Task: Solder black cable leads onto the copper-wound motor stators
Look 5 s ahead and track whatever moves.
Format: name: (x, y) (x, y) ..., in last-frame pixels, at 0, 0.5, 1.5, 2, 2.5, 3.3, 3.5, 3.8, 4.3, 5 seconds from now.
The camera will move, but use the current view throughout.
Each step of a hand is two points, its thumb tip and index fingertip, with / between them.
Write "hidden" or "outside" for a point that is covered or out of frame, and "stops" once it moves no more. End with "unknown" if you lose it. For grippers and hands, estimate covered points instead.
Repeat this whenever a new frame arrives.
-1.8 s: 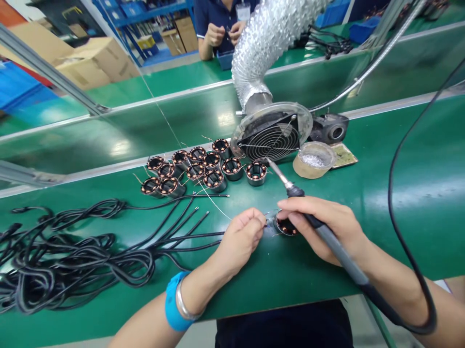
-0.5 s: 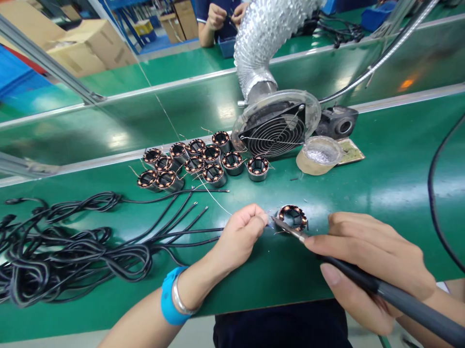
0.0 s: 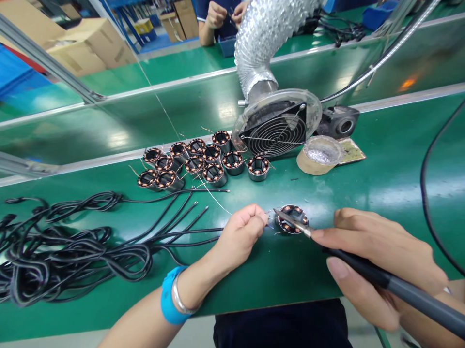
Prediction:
soldering iron: (378, 277) (334, 248) (310, 255) (324, 246) (319, 245) (311, 239) (312, 243) (373, 253) (397, 250) (387, 290)
copper-wound stator: (292, 220) (285, 223) (282, 229) (284, 232) (283, 231) (284, 222) (285, 224) (292, 222) stops
black cable: (177, 261) (172, 264) (162, 265) (160, 268) (160, 268) (175, 268) (178, 268) stops
left hand: (269, 215)/(260, 228) (273, 214)/(263, 229) (270, 221)/(264, 237) (276, 223)/(269, 243) (275, 223)/(267, 243) (271, 214)/(264, 227) (269, 214)/(262, 228) (270, 215)/(260, 230) (268, 216)/(259, 233) (268, 219)/(260, 236)
right hand: (333, 254)/(313, 238) (294, 220)/(285, 219) (283, 232)/(268, 233) (287, 228)/(279, 226) (286, 229)/(277, 227) (287, 219)/(278, 218) (289, 222)/(274, 218) (325, 226)/(315, 205) (340, 238)/(327, 234) (340, 269)/(318, 261)

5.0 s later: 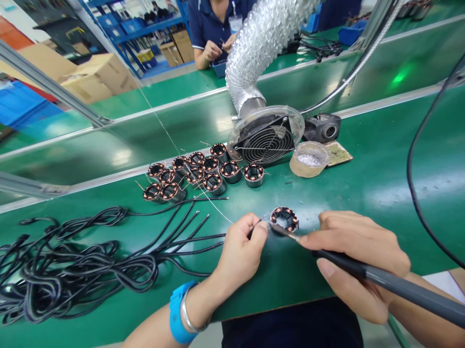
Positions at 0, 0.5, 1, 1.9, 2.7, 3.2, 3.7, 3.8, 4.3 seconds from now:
soldering iron: (363, 271) (380, 236) (337, 219) (305, 236) (298, 236) (297, 242) (335, 245) (341, 231) (287, 219)
copper-wound stator: (284, 221) (284, 221) (284, 221) (279, 219) hidden hidden (300, 271) stops
copper-wound stator: (254, 174) (254, 174) (254, 174) (254, 174) (254, 174) (254, 174) (255, 175) (260, 188) (264, 214)
black cable: (186, 272) (186, 271) (186, 272) (180, 269) (176, 267) (187, 276) (221, 305) stops
left hand: (265, 221)/(259, 238) (265, 221)/(258, 238) (264, 220)/(259, 238) (272, 227)/(267, 232) (268, 230)/(267, 237) (263, 242)/(275, 239) (251, 190)/(254, 178) (249, 196)/(259, 190) (257, 225)/(250, 234)
right hand: (326, 258)/(305, 252) (336, 214)/(325, 200) (311, 197)/(302, 193) (282, 227)/(276, 226) (277, 229)/(266, 226) (283, 226)/(270, 228) (302, 242)/(297, 228) (307, 224)/(303, 213) (275, 224)/(265, 209)

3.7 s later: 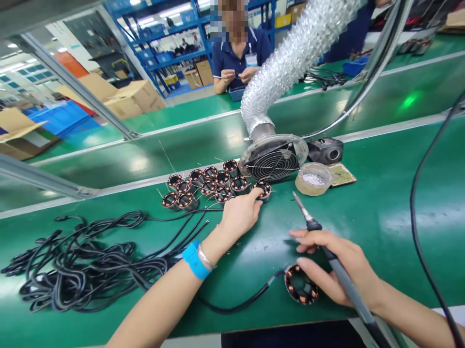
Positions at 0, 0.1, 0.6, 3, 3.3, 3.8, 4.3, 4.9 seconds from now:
soldering iron: (334, 261) (340, 248) (291, 234) hidden (305, 231) (315, 230) (301, 233) (293, 228)
copper-wound stator: (262, 190) (266, 202) (270, 227) hidden (287, 234) (285, 233) (288, 230) (284, 231)
black cable: hidden hidden hidden (160, 224) (147, 223) (123, 275) (184, 259) (203, 257)
left hand: (258, 204)/(261, 193) (256, 210)/(266, 204) (262, 238)/(256, 246) (218, 218)/(223, 215) (191, 207)/(193, 209) (211, 237)/(201, 244) (257, 225)/(262, 232) (260, 229)/(264, 240)
right hand: (304, 256)/(299, 242) (309, 239)/(304, 228) (280, 238)/(270, 222) unknown

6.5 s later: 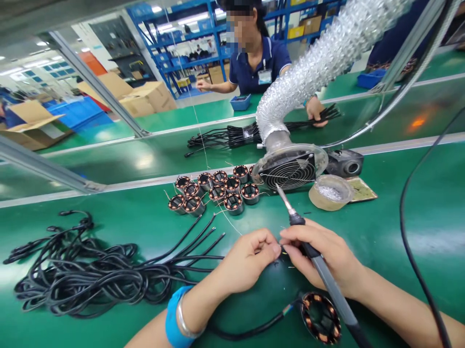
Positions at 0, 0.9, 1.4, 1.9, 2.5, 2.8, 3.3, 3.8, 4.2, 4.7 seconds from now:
soldering iron: (317, 259) (311, 249) (361, 260) (360, 253) (358, 257) (356, 256) (350, 277) (355, 281) (353, 276) (310, 261)
left hand: (284, 244)/(274, 256) (269, 233)/(266, 241) (268, 232)/(265, 243) (269, 230)/(266, 242) (269, 230)/(266, 242) (269, 230)/(266, 242) (271, 230)/(268, 243) (270, 231)/(267, 243) (270, 231)/(268, 243) (276, 238)/(269, 250)
right hand: (291, 243)/(281, 238) (288, 231)/(279, 233) (318, 243)/(303, 226) (320, 244)/(312, 236) (320, 246)/(310, 238) (320, 246)/(310, 238) (314, 256)/(300, 249) (319, 261)/(304, 251) (318, 253)/(302, 240) (284, 240)/(271, 241)

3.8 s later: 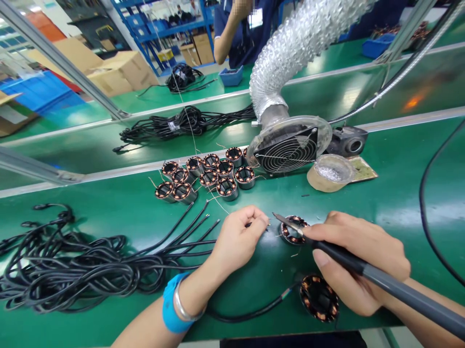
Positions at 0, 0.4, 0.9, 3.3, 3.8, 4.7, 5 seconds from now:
soldering iron: (365, 270) (363, 265) (311, 248) hidden hidden (332, 273) (330, 263)
copper-wound stator: (294, 230) (294, 230) hidden hidden hidden (296, 239) (296, 242)
black cable: (193, 267) (192, 267) (186, 270) (193, 269) (193, 269) (182, 274) (197, 268)
tied bundle of black cables: (174, 125) (174, 125) (174, 125) outside outside (12, 212) (12, 212)
thin silver solder wire: (212, 195) (211, 195) (213, 194) (206, 218) (206, 218) (206, 218) (219, 199)
left hand: (267, 217)/(264, 229) (267, 217)/(265, 229) (274, 224)/(266, 236) unknown
right hand: (321, 247)/(306, 238) (321, 239)/(305, 227) (282, 226)/(269, 228) unknown

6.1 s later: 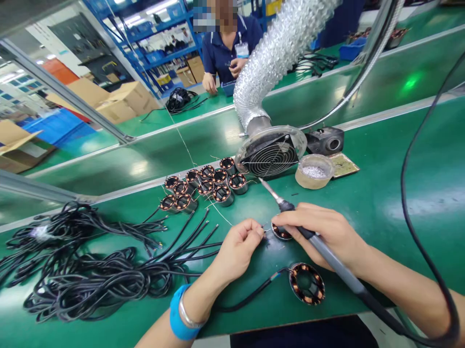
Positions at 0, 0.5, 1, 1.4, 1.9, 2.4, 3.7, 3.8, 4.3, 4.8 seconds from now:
soldering iron: (316, 242) (356, 233) (347, 243) (354, 262) (353, 257) (311, 250) (309, 245) (314, 245) (373, 258) (363, 258)
black cable: (193, 274) (195, 272) (196, 270) (197, 270) (198, 269) (195, 270) (204, 273) stops
right hand: (288, 228)/(273, 222) (318, 227)/(309, 224) (313, 237)/(302, 233) (317, 251)/(302, 243) (316, 246)/(301, 238) (286, 234)/(271, 227) (284, 230)/(275, 224) (286, 233)/(276, 225) (333, 251)/(316, 241) (325, 251)/(309, 245)

